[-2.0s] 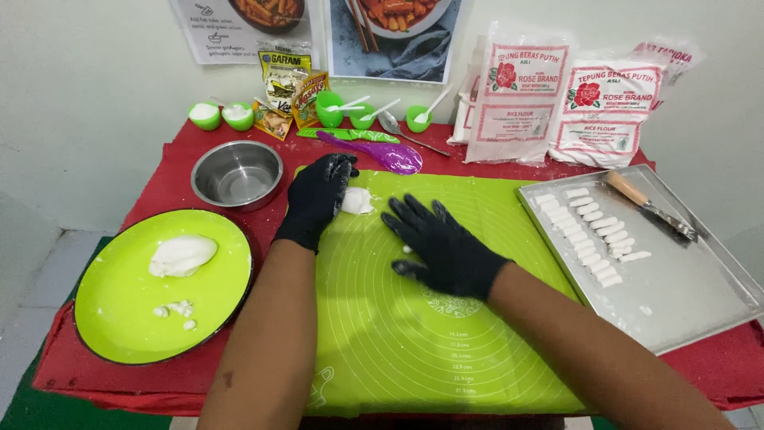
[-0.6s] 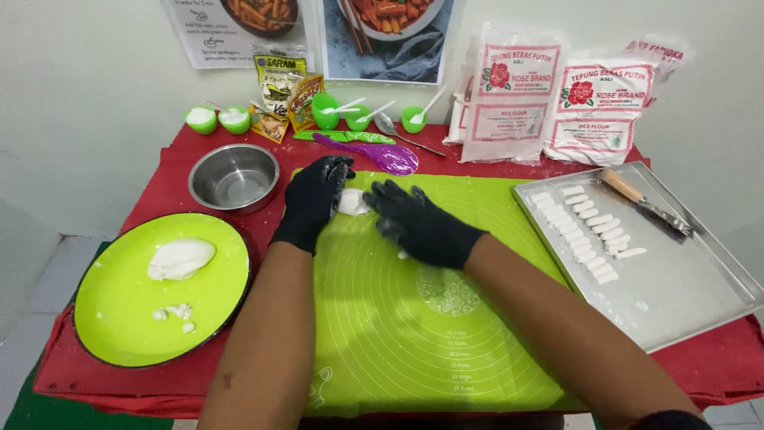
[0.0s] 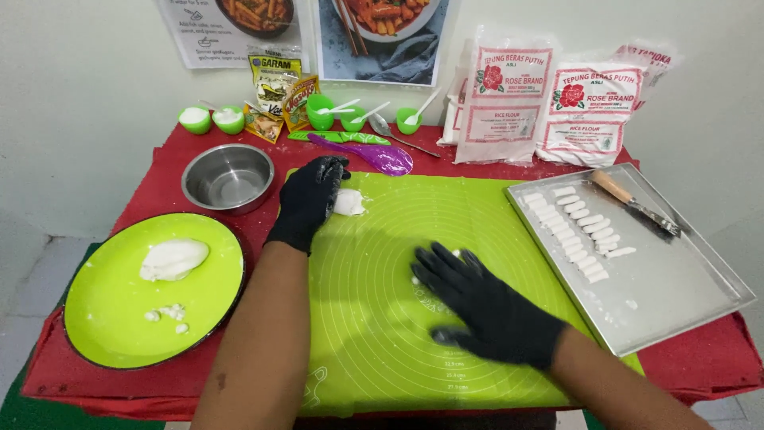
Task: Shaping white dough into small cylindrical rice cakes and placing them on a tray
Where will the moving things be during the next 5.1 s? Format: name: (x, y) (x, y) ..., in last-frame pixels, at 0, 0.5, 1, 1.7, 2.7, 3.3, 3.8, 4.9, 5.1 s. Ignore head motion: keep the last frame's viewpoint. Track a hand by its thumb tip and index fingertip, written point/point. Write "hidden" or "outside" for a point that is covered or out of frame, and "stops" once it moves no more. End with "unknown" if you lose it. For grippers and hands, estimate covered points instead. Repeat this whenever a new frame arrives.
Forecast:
rolled white dough stick: (436, 268) (474, 304) (457, 312) (570, 245) (646, 253) (647, 255) (640, 256) stops
right hand: (431, 336)/(414, 268) (497, 336)/(479, 310) (452, 319)/(445, 307) (581, 239)/(581, 214) (663, 245)/(666, 228) (660, 260)/(664, 231) (678, 252)/(677, 232) (492, 245)/(490, 223) (382, 245)/(376, 210)

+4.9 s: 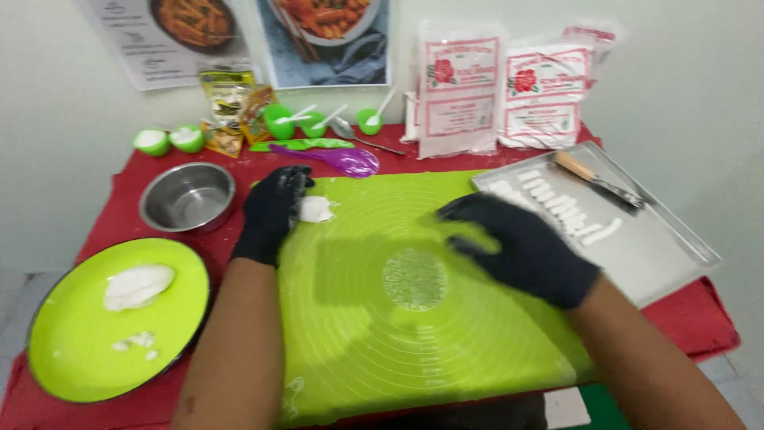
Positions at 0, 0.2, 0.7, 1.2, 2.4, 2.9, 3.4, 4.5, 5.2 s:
left hand: (309, 173)/(306, 171) (303, 171)/(305, 168) (314, 176)/(317, 172) (319, 171)/(311, 169) (315, 177)/(313, 171) (314, 173)/(315, 172) (316, 178)/(317, 179) (319, 177)/(314, 172) (324, 180)/(318, 175)
right hand: (451, 238)/(448, 217) (349, 249)/(340, 215) (303, 215)/(301, 192) (315, 208)/(318, 212) (319, 215)/(315, 202) (320, 204)/(317, 201) (326, 194)/(324, 185) (323, 207)/(323, 200) (328, 202)/(325, 193)

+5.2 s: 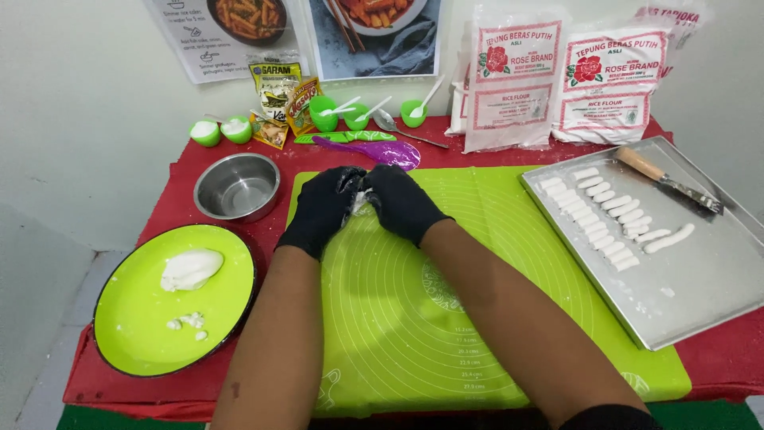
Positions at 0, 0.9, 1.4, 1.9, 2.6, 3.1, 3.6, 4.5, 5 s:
right hand: (367, 195)/(363, 186) (375, 211)/(372, 206) (372, 216)/(371, 211) (375, 200)/(374, 192) (374, 198)/(371, 189) (379, 198)/(374, 191) (379, 198)/(374, 186) (381, 195)/(375, 187) (371, 206)/(371, 202)

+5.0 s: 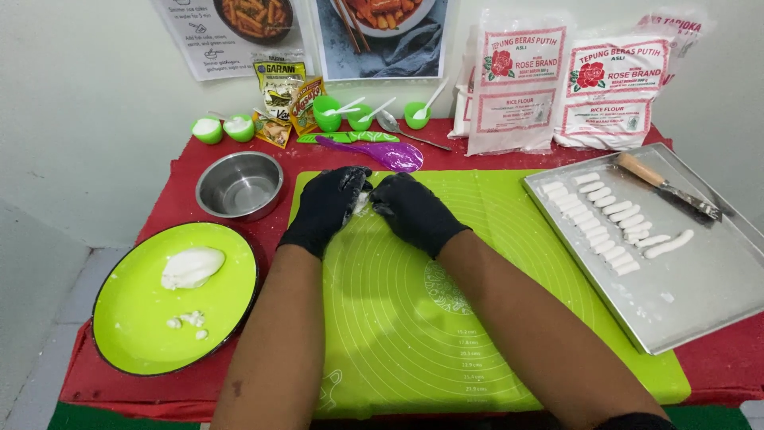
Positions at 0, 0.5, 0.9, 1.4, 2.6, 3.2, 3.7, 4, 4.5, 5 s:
small white dough piece: (374, 205) (380, 232) (392, 198) (380, 221) (376, 248) (383, 193) (393, 190) (391, 194) (384, 215) (364, 272)
left hand: (367, 173)/(362, 171) (369, 173)/(365, 174) (366, 172)/(363, 172) (368, 173)/(364, 173) (361, 184)/(360, 174) (367, 175)/(363, 172) (364, 167)/(361, 162) (365, 161)/(360, 155) (365, 192)/(369, 168) (367, 191)/(369, 168)
right hand: (373, 207)/(373, 203) (368, 243)/(368, 233) (386, 196)/(385, 189) (371, 228)/(369, 223) (377, 263)/(371, 247) (379, 201)/(375, 185) (390, 180)/(387, 176) (383, 207)/(384, 183) (379, 222)/(375, 216) (355, 289)/(356, 271)

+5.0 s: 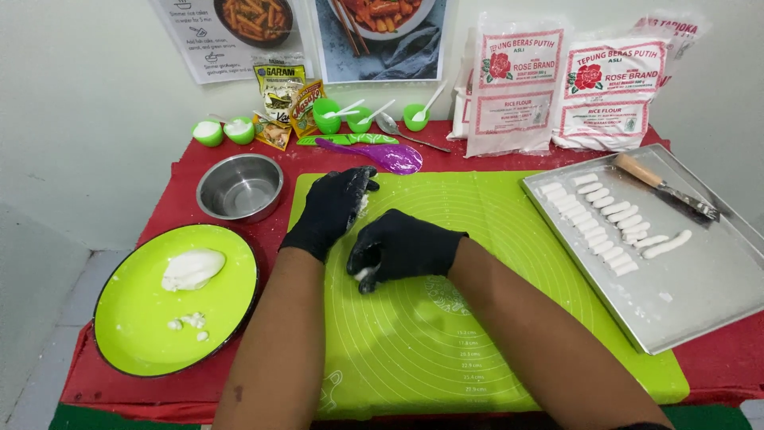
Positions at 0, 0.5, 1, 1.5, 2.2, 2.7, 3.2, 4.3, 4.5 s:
small white dough piece: (364, 274) (356, 249) (365, 248) (374, 247) (444, 228) (442, 247) (451, 295) (452, 274) (450, 275)
left hand: (367, 193)/(370, 170) (364, 196)/(365, 175) (361, 197)/(365, 172) (363, 195)/(365, 170) (385, 176)/(384, 164) (421, 209)/(422, 206) (420, 209)/(424, 203) (432, 223)/(436, 211) (431, 224)/(436, 212)
right hand: (356, 291)/(357, 273) (351, 253)/(350, 248) (346, 252)/(344, 250) (366, 256)/(363, 251) (445, 234)/(441, 223) (443, 250)/(444, 247) (450, 303)/(451, 297) (451, 288)/(448, 270) (448, 287)/(445, 269)

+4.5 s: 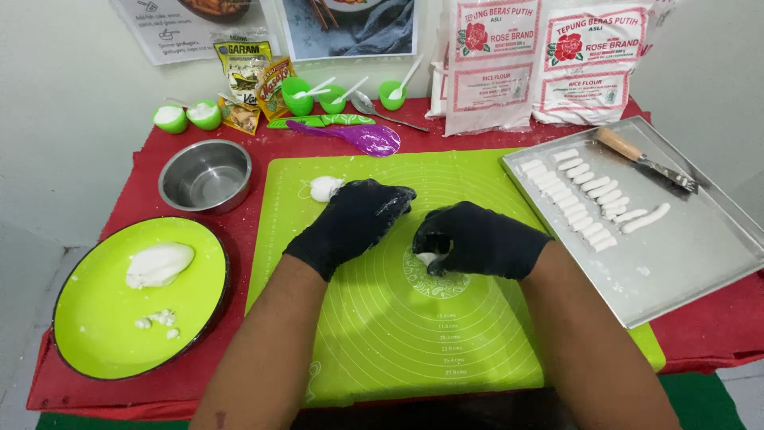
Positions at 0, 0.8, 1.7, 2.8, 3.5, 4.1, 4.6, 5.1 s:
small white dough piece: (426, 258) (449, 296) (428, 239) (443, 229) (443, 241) (427, 244) (443, 235) (475, 286)
left hand: (408, 206)/(413, 193) (406, 206)/(412, 193) (409, 210)/(415, 195) (411, 214)/(414, 194) stops
right hand: (424, 271)/(420, 252) (447, 319)/(443, 289) (421, 243)/(413, 239) (446, 228)/(445, 224) (436, 254)/(440, 236) (423, 253)/(428, 244) (436, 245)/(440, 232) (475, 304)/(472, 280)

